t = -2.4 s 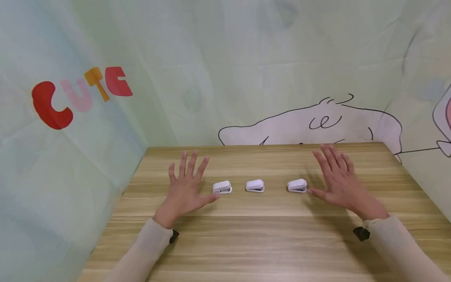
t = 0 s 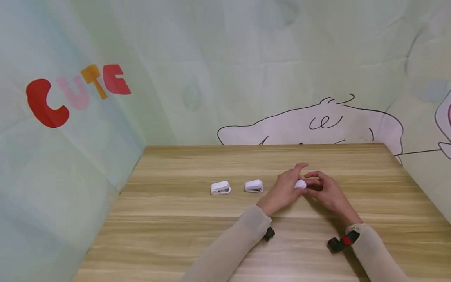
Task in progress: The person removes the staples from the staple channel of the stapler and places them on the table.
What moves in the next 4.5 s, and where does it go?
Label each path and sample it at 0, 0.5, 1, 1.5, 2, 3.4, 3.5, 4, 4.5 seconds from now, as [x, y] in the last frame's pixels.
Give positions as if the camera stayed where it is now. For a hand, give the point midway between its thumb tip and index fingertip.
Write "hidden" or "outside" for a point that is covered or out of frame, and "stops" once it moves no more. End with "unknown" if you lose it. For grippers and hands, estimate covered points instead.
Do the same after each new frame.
small white stapler: [300, 186] [294, 187] stops
short silver staple strip: hidden hidden hidden hidden hidden [299, 186] [300, 187] [306, 186] [309, 183]
left hand: [297, 176] [286, 171] [274, 175] stops
right hand: [293, 183] [293, 183] [293, 184] [287, 190] [287, 192] [292, 186] [292, 186] [296, 180] [303, 176]

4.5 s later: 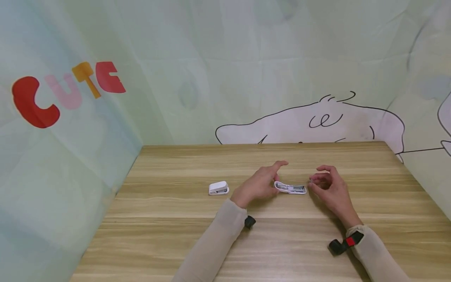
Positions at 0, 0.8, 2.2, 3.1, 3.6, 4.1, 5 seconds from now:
small white stapler: [290, 189] [290, 188] [285, 189] [281, 191] stops
short silver staple strip: [309, 183] [311, 184] hidden hidden [311, 195] stops
left hand: [274, 176] [273, 176] [270, 172] [248, 169] [248, 175] stops
right hand: [303, 176] [302, 176] [304, 179] [285, 177] [261, 178] [252, 177] [252, 177]

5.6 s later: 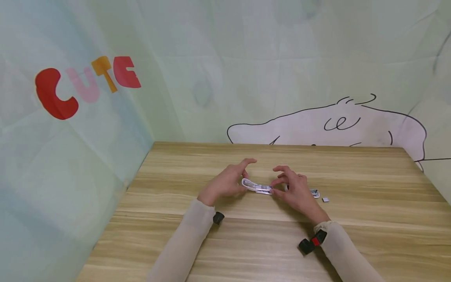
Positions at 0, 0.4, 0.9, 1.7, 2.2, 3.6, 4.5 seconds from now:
short silver staple strip: hidden hidden hidden hidden [269, 191] hidden [274, 203]
left hand: [244, 174] [242, 176] [242, 176] [243, 176] [244, 176] [241, 186] [237, 180]
right hand: [263, 180] [261, 183] [258, 189] [257, 191] [256, 192] [259, 189] [256, 187]

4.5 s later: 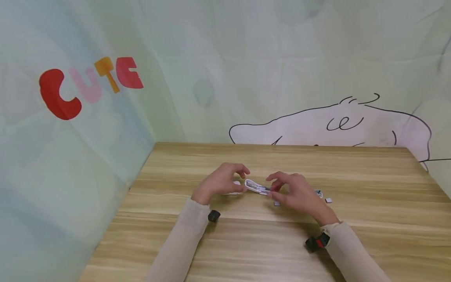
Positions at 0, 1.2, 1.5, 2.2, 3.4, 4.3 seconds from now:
small white stapler: [259, 188] [249, 186] stops
small white stapler: [235, 186] [232, 188] [232, 187] [231, 188] [225, 189] [226, 189]
left hand: [239, 181] [229, 184] [227, 185] [224, 183] [211, 185] [212, 185]
right hand: [258, 188] [233, 182] [233, 184] [232, 185] [227, 190] [226, 190]

